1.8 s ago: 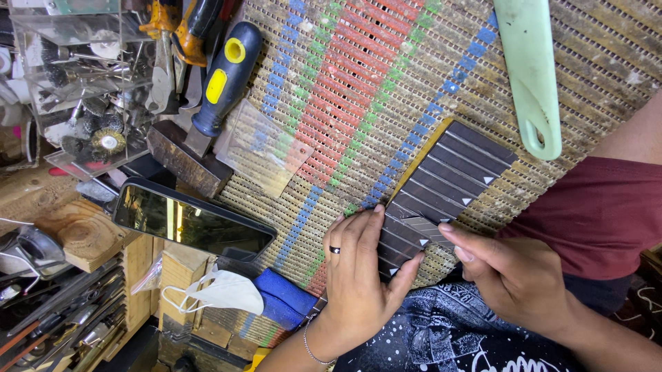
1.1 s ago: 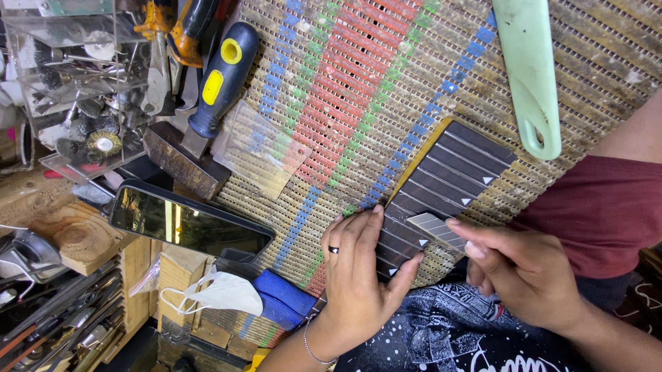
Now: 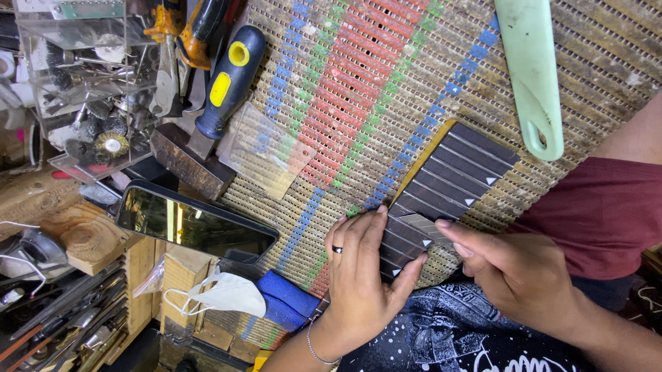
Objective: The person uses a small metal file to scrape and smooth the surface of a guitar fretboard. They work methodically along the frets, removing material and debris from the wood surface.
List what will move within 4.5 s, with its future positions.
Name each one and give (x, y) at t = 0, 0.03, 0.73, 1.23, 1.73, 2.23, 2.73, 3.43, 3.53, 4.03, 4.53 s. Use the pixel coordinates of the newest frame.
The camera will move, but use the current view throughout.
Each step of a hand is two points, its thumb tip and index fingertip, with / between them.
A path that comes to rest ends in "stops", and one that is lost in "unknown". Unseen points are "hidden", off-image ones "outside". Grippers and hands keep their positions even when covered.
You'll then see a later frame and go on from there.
right hand: (465, 252)/(447, 224) (464, 252)/(447, 224) (463, 251)/(440, 225) (458, 241)/(435, 216) (454, 246)/(428, 218) (455, 248)/(439, 225) (458, 243)/(438, 218) (469, 240)/(437, 214) (467, 242)/(435, 214) (474, 241)/(444, 215) (459, 245)/(431, 220)

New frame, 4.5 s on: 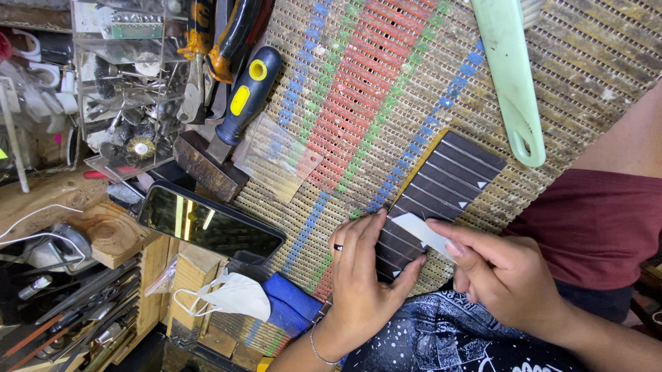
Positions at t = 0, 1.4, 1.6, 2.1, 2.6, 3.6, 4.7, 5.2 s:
small flat metal blade: (423, 232) (406, 219) (406, 218) (406, 220) (406, 218) (423, 234) (407, 225) (412, 235)
left hand: (422, 259)/(384, 212) (422, 260)/(377, 206) (421, 258)/(376, 205) (421, 259)/(374, 205) (420, 258)/(375, 207) (400, 234)/(410, 228) (383, 220)/(395, 220) (388, 226)/(399, 229)
right hand: (456, 247)/(430, 224) (433, 235)/(419, 214) (434, 238)/(417, 214) (438, 240)/(418, 211) (436, 239)/(418, 212) (447, 244)/(447, 237) (442, 237)/(438, 239) (435, 244)/(429, 239)

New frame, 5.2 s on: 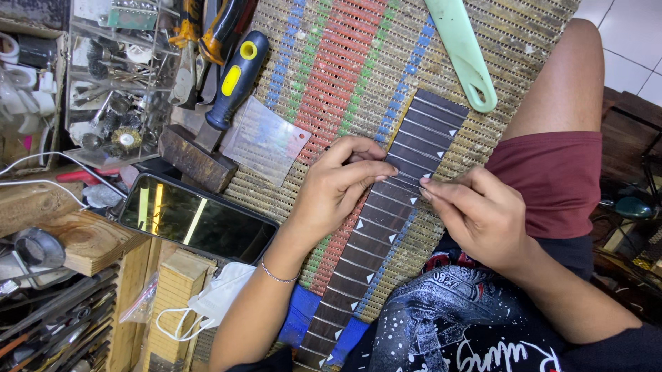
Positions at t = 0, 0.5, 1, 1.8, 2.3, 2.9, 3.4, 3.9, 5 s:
small flat metal blade: (408, 180) (404, 179) (410, 178) (413, 183) (409, 182) (408, 181) (406, 179) (410, 185) (413, 198)
left hand: (385, 172)/(396, 173) (382, 171)/(392, 171) (384, 168)/(395, 167) (383, 171)/(395, 171) (382, 171)/(395, 170) (381, 170)/(393, 170) (383, 168)/(392, 167) (383, 176)/(396, 174) (387, 187)/(398, 189)
right hand: (428, 188)/(422, 185) (429, 190)/(426, 190) (433, 187)/(427, 186) (437, 195)/(434, 193) (435, 193)/(434, 192) (436, 190)/(432, 190) (432, 194)/(428, 191) (435, 196)/(431, 193) (441, 209)/(432, 205)

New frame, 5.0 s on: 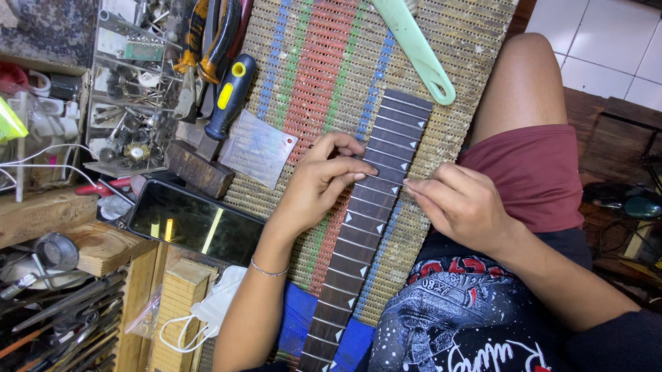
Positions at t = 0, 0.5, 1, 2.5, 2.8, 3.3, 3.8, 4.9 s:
small flat metal blade: (389, 181) (391, 167) (387, 169) (381, 170) (379, 164) (384, 169) (380, 170) (396, 167)
left hand: (364, 172)/(374, 173) (364, 160)/(373, 160) (362, 162)/(370, 162) (358, 157)/(361, 159) (354, 152)/(361, 151) (359, 160)/(364, 162) (357, 158)/(360, 159) (367, 158)/(376, 153)
right hand: (416, 189)/(409, 187) (416, 179)/(411, 176) (416, 173)/(412, 173) (408, 176)/(407, 180) (407, 172)/(402, 176) (416, 173)/(410, 176) (409, 176)/(404, 178) (421, 178)/(422, 172)

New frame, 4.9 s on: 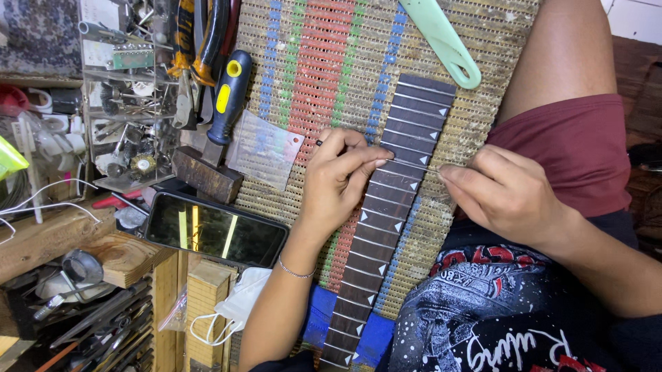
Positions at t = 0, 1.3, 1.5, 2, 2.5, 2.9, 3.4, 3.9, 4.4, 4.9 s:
small flat metal blade: (414, 165) (412, 169) (411, 167) (408, 174) (409, 176) (407, 168) (407, 173) (408, 177) (409, 175) (419, 171)
left hand: (380, 158)/(390, 152) (376, 157)/(389, 154) (371, 160)/(386, 151) (370, 163)/(385, 162) (368, 164)/(386, 164) (369, 157)/(384, 153) (372, 162)/(383, 161) (376, 164)/(385, 168) (377, 164)/(387, 166) (375, 157)/(396, 156)
right hand: (443, 176)/(444, 170) (443, 183)/(446, 175) (442, 179)/(444, 171) (437, 187)/(437, 178) (439, 190)/(437, 180) (435, 180)/(436, 174) (434, 183)/(443, 183) (436, 186)/(439, 190) (440, 183)/(440, 186) (444, 182)/(449, 178)

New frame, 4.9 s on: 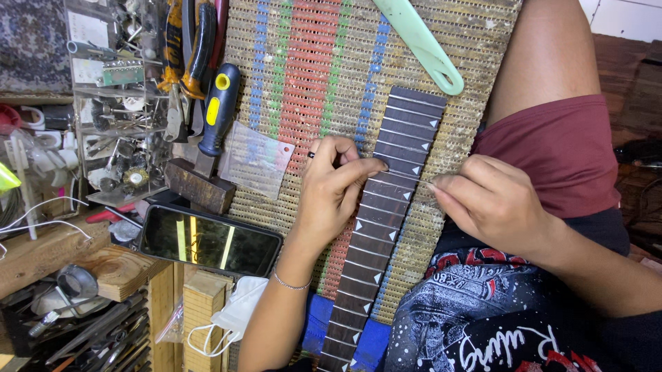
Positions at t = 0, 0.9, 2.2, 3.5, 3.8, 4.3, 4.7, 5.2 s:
left hand: (364, 165)/(384, 164) (373, 171)/(389, 169) (388, 203)/(383, 160) stops
right hand: (431, 188)/(436, 184) (434, 194)/(438, 187) (435, 190)/(406, 176) (435, 198)/(413, 178) (437, 196)/(416, 178) (445, 192)/(422, 175) (443, 198)/(422, 180) (434, 192)/(415, 175)

